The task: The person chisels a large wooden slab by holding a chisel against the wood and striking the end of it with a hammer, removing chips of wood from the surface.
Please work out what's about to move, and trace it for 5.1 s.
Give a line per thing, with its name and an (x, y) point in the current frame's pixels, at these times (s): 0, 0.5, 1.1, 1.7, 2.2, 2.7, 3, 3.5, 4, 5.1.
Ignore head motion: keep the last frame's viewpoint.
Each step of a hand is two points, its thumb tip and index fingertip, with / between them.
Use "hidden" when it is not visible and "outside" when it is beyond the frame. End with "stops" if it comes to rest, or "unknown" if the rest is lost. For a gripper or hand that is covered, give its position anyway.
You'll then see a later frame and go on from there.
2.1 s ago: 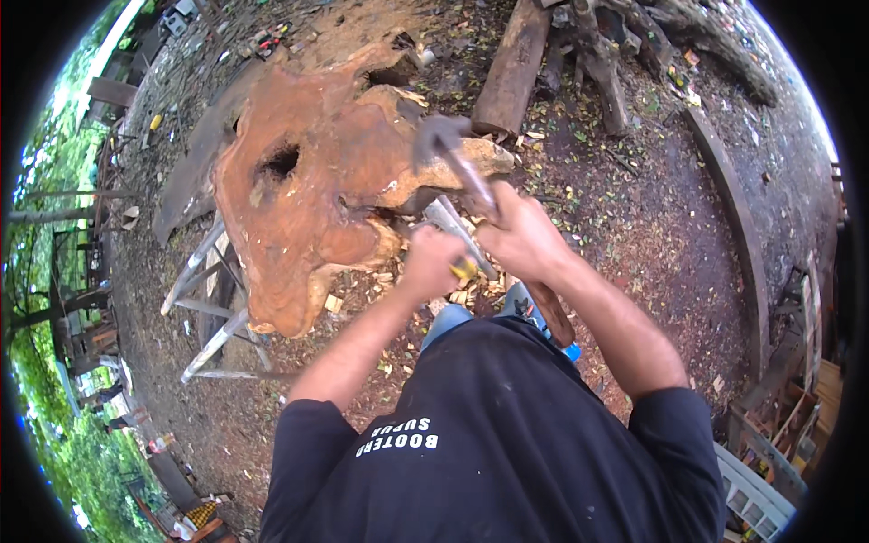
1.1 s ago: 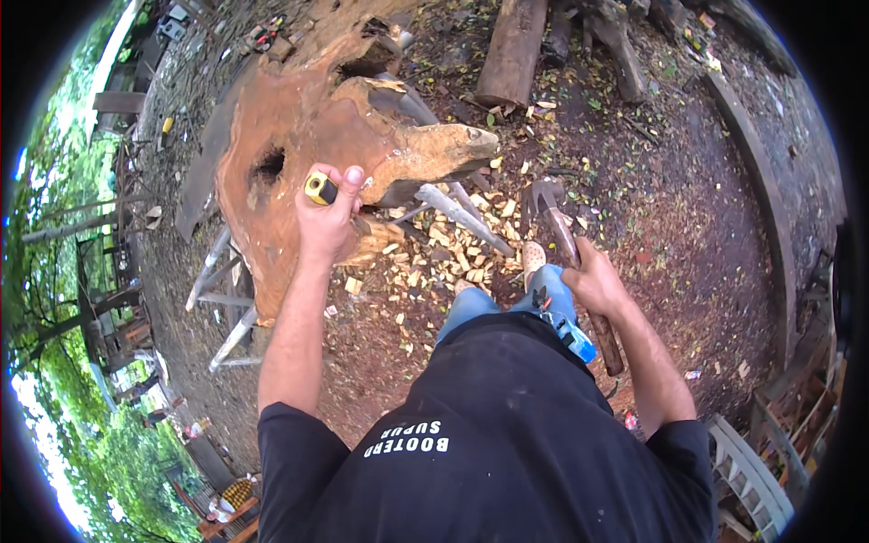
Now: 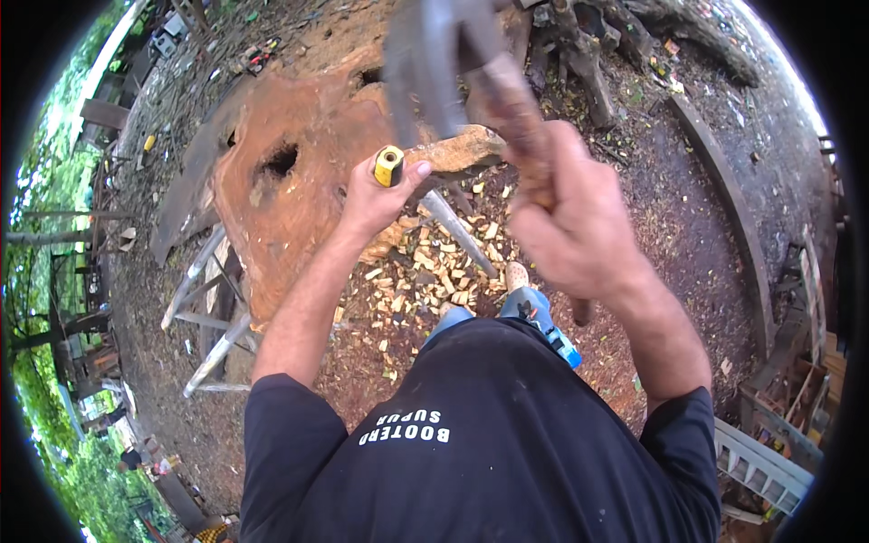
yellow and black handled chisel: (390, 170) (365, 168) (367, 162) (365, 156) (358, 166) (357, 168) (354, 169) (353, 171) (357, 172) (359, 176)
claw hammer with wooden handle: (523, 129) (493, 101) (407, 132) (418, 153) (408, 162) (402, 160) (504, 151) (497, 152) (524, 163) (487, 130)
left hand: (424, 164)/(408, 174) (405, 157)/(387, 168) (400, 156)/(393, 161) (398, 143)/(384, 159) (393, 150)/(381, 160) (394, 148)/(380, 162) (390, 151)/(377, 166) (390, 155)/(377, 168) stops
right hand: (521, 199)/(521, 162) (472, 147)/(482, 114) (443, 175)/(447, 142) (436, 154)/(444, 129) (428, 167)/(440, 138) (409, 165)/(427, 139) (387, 47)/(404, 22) (372, 27)/(385, 1) (380, 79)/(397, 49) (381, 28)/(386, 2)

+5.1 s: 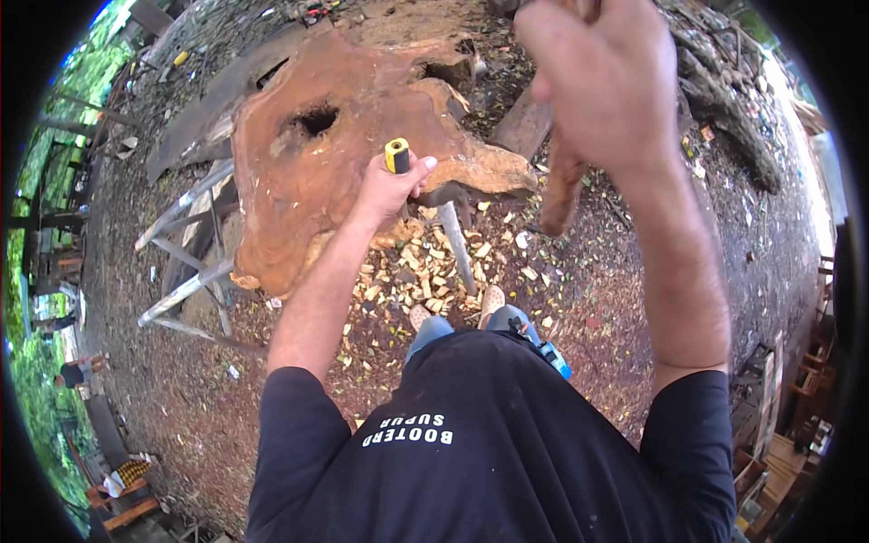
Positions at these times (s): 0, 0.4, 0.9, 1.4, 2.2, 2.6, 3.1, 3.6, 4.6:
yellow and black handled chisel: (398, 159) (399, 162) (397, 162) (392, 167) (457, 291) (427, 265) (351, 270) (345, 262) (408, 295)
claw hammer with wooden handle: (566, 170) (586, 201) (600, 197) (473, 127) (544, 213) (560, 278) (570, 302) (584, 310) (566, 291)
left hand: (434, 156)/(421, 163) (432, 161)/(419, 167) (429, 160)/(418, 167) (425, 163)/(412, 167) (454, 292)/(457, 283) (416, 270)/(417, 231) (397, 267)/(397, 249) (389, 270)/(396, 254) (398, 296)/(408, 267)
right hand: (518, 41)/(527, 19) (505, 70)/(520, 63) (525, 65)/(528, 48) (480, 150)/(493, 126) (539, 224)/(540, 218) (556, 286)/(558, 281) (565, 309)/(565, 305) (577, 318)/(576, 314) (561, 295)/(563, 295)

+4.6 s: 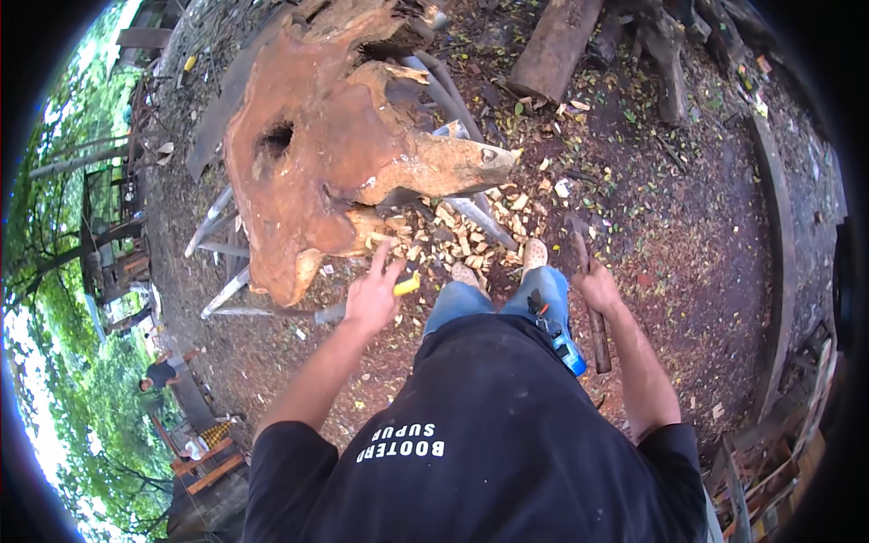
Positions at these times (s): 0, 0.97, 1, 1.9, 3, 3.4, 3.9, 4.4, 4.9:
yellow and black handled chisel: (399, 289) (375, 268) (376, 267) (421, 205) (372, 221) (352, 204) (382, 213) (371, 214) (365, 201)
claw hammer with wooden handle: (585, 267) (594, 287) (595, 286) (595, 288) (536, 381) (482, 383) (491, 406) (418, 314) (402, 311)
left hand: (390, 291)/(396, 261) (411, 227)/(409, 213) (412, 229)/(409, 215) (436, 219)/(433, 202) (393, 234)/(375, 234) (380, 225)/(368, 228) (402, 231)/(386, 230) (392, 230)/(380, 227) (391, 218)/(379, 220)
right hand: (578, 273)/(584, 270) (584, 292)/(591, 293) (585, 291)/(592, 292) (583, 292)/(591, 291) (518, 387)/(525, 365) (467, 383)/(472, 359) (475, 400)/(481, 377) (418, 338)/(426, 322) (404, 337)/(411, 324)

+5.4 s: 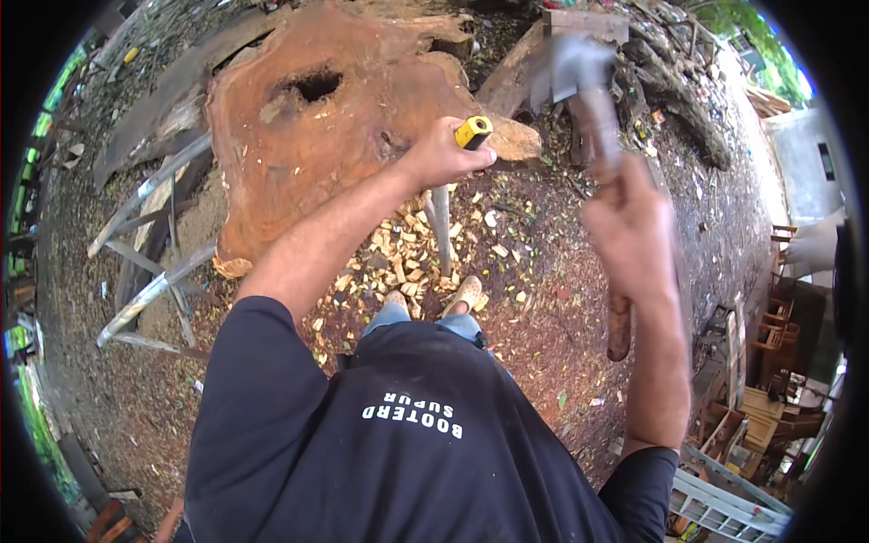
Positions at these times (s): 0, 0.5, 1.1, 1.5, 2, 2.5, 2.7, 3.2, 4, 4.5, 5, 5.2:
yellow and black handled chisel: (471, 134) (468, 130) (463, 127) (455, 129) (451, 131) (446, 131) (458, 131) (446, 135) (481, 189) (460, 138) (492, 211) (485, 211)
claw hammer with wooden handle: (606, 160) (648, 127) (711, 141) (586, 139) (609, 109) (619, 102) (510, 156) (500, 169) (536, 229) (574, 288) (572, 308) (580, 334)
left hand: (497, 152)/(481, 154) (491, 151)/(480, 153) (488, 147)/(476, 149) (483, 146)/(469, 149) (481, 146)/(466, 147) (476, 147)/(461, 146) (484, 142)/(468, 142) (482, 145)/(466, 149) (506, 191)/(493, 183) (501, 149)/(475, 150) (517, 213)/(497, 204) (511, 221)/(493, 205)
right hand: (601, 201)/(607, 188) (626, 169)/(631, 147) (644, 139)/(655, 116) (576, 171)/(587, 156) (592, 147)/(598, 128) (587, 127)/(605, 117) (529, 173)/(546, 158) (524, 177)/(541, 160) (531, 248)/(539, 237) (562, 298)/(562, 285) (555, 318)/(557, 303) (561, 329)/(573, 315)

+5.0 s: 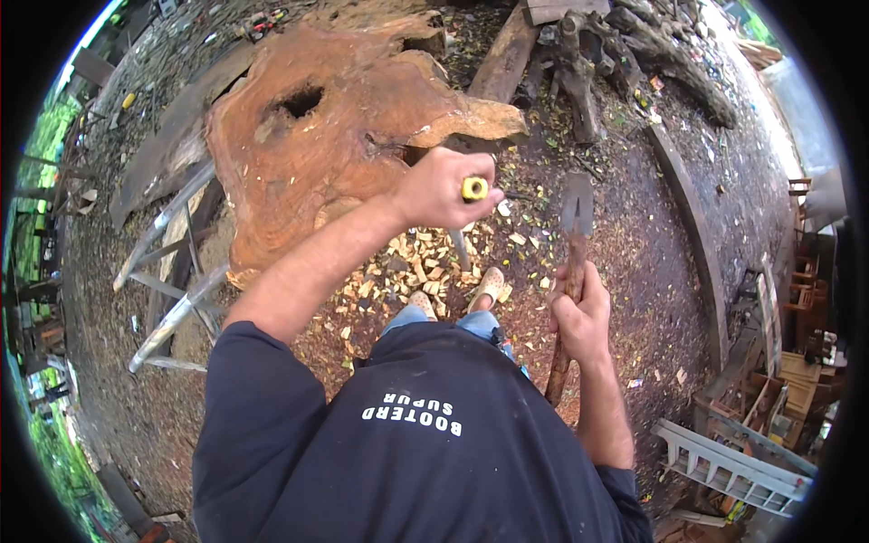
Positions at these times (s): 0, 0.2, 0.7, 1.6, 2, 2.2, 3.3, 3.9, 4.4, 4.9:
yellow and black handled chisel: (471, 190) (466, 192) (462, 178) (451, 155) (446, 147) (442, 144) (444, 141) (441, 150) stops
claw hammer with wooden handle: (574, 278) (583, 303) (537, 236) (512, 204) (678, 194) (529, 180) (539, 177) (552, 157) (536, 166) (538, 160)
left hand: (497, 188)/(475, 182) (494, 197)/(473, 186) (484, 186)/(469, 176) (480, 152)/(460, 148) (474, 157)/(459, 156) (467, 161)/(464, 146) (470, 158)/(466, 143) (464, 157)/(457, 149) stops
right hand: (557, 290)/(559, 275) (562, 300)/(573, 283) (533, 262)/(543, 244) (519, 222)/(529, 205) (578, 192)/(584, 171) (527, 209)/(541, 190) (534, 207)/(546, 191) (548, 182)/(557, 167) (540, 193)/(551, 178) (538, 191)/(551, 169)

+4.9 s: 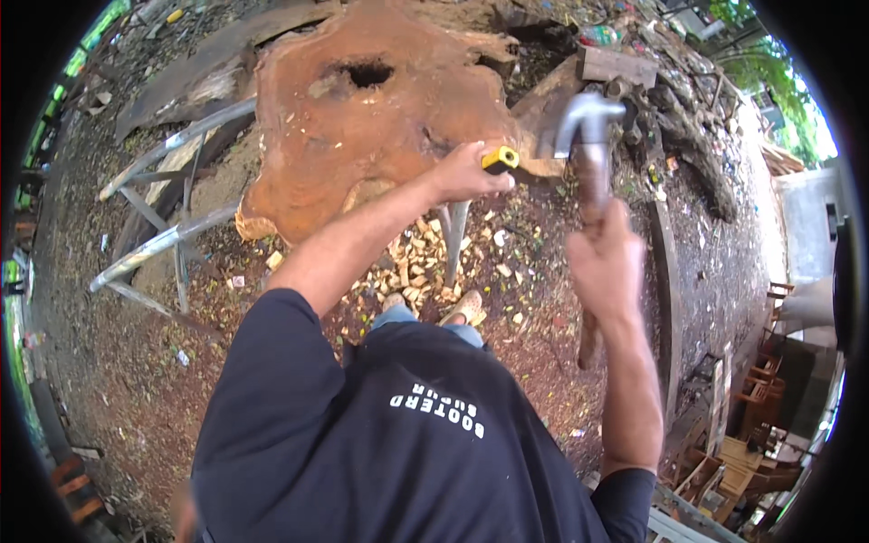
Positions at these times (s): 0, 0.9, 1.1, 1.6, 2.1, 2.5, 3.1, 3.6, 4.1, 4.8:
yellow and black handled chisel: (497, 162) (527, 290) (546, 248) (493, 147) (479, 148) (485, 159) (485, 158) (488, 152) (484, 170) (484, 164)
claw hammer with wooden handle: (593, 206) (596, 300) (596, 319) (591, 322) (661, 279) (555, 222) (565, 217) (554, 214) (543, 226) (614, 195)
left hand: (519, 179)/(509, 172) (522, 285)/(518, 275) (550, 248)/(545, 237) (515, 169)/(499, 165) (503, 166)/(490, 165) (505, 177)/(497, 170) (506, 178)/(505, 165) (511, 176)/(501, 171) (508, 178)/(505, 165) (500, 177)/(488, 173)
right hand: (586, 232)/(601, 218) (581, 300)/(586, 292) (581, 318)/(584, 309) (577, 325)/(580, 316) (628, 285)/(642, 267) (550, 236)/(561, 227) (560, 235)/(575, 223) (550, 227)/(563, 217) (541, 234)/(556, 222) (589, 221)/(599, 210)

